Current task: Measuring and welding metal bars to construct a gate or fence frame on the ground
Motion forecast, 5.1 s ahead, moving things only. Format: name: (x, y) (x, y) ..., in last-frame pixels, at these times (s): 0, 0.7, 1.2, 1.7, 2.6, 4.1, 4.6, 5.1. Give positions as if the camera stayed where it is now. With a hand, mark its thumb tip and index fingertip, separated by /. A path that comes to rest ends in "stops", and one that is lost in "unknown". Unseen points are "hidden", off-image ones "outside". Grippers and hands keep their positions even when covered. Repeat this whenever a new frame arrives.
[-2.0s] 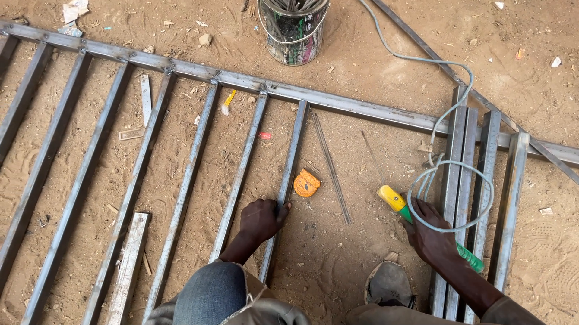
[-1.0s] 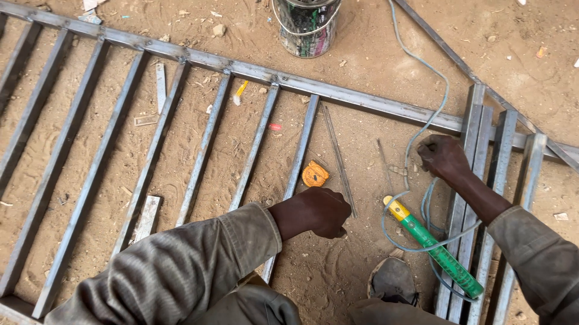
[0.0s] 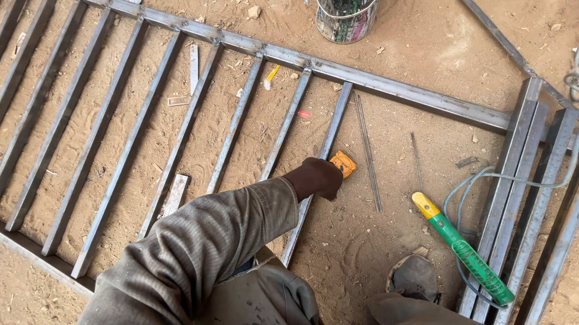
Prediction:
orange tape measure: (343, 164) (358, 154) (405, 159) (438, 146) (411, 130) (394, 118) stops
square steel bar: (319, 167) (319, 167) (319, 167) (322, 173) (338, 177) (330, 182) (323, 182) (321, 182)
light blue welding cable: (565, 176) (469, 124) stops
left hand: (334, 197)/(325, 186) (349, 151)/(350, 156) (312, 109)/(306, 113) (318, 204)/(312, 197) (348, 177)/(333, 166) (347, 165)/(339, 157) (339, 164)/(333, 154) (337, 162)/(331, 155)
right hand: (494, 121)/(484, 81) (360, 157)/(361, 144) (399, 158)/(394, 154) (431, 142)/(429, 144) (407, 133)/(406, 134) (389, 119)/(394, 116) (390, 118)/(395, 119) (390, 120)/(393, 123)

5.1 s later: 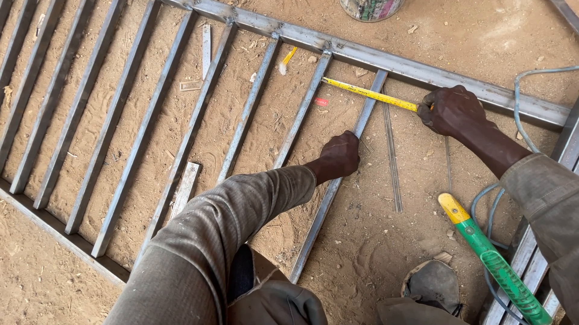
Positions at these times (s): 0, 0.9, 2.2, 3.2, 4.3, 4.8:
orange tape measure: (423, 109) (422, 111) (421, 115) (421, 114) (422, 114) (434, 122)
right hand: (422, 109)/(425, 113) (418, 111)/(424, 113) (417, 116)/(421, 119) (421, 118)/(419, 124) (418, 116)/(424, 120) (419, 98)/(418, 105)

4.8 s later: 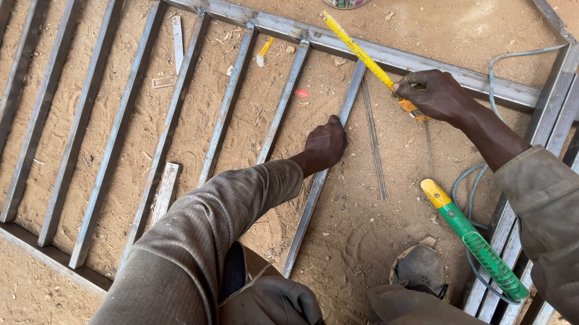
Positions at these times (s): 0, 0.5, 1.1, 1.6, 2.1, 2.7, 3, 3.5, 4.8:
orange tape measure: (413, 108) (366, 218) (356, 247) stops
green and yellow electrode holder: (472, 238) (472, 238) (453, 208) (444, 142) (457, 141) (444, 146) (433, 166) (418, 168) (411, 170)
left hand: (345, 136)/(336, 133) (345, 136)/(337, 133) (339, 132)/(335, 132) (340, 135)/(337, 133) (341, 134)/(338, 134) (337, 131)/(336, 134) (340, 132)/(336, 131) (338, 127)/(339, 135) (342, 140)/(335, 135)
right hand: (397, 85)/(396, 92) (358, 198)/(360, 189) (433, 203)/(440, 189) (396, 101)/(422, 128) (403, 96)/(436, 123) (395, 105)/(430, 121) (385, 136)/(420, 134) (379, 145)/(409, 128) (379, 148)/(404, 124)

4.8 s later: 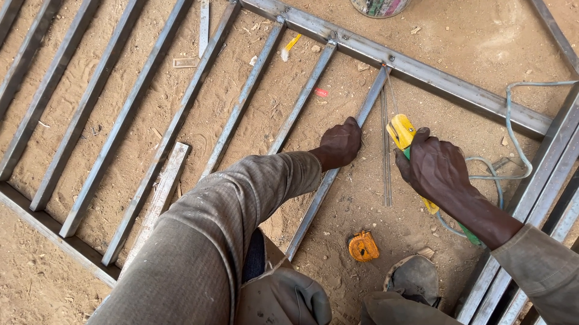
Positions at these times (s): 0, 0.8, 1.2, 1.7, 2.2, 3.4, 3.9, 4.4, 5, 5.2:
green and yellow electrode holder: (429, 177) (445, 175) (461, 162) (451, 159) (438, 178) (423, 179) stops
right hand: (398, 153)/(425, 133) (412, 128)/(429, 151) (423, 110)/(438, 136) (413, 110)/(430, 132) (401, 138)/(431, 144) (389, 148)/(422, 132) (389, 150)/(421, 132) (392, 150)/(423, 132) (387, 144)/(422, 132) (390, 144)/(422, 140)

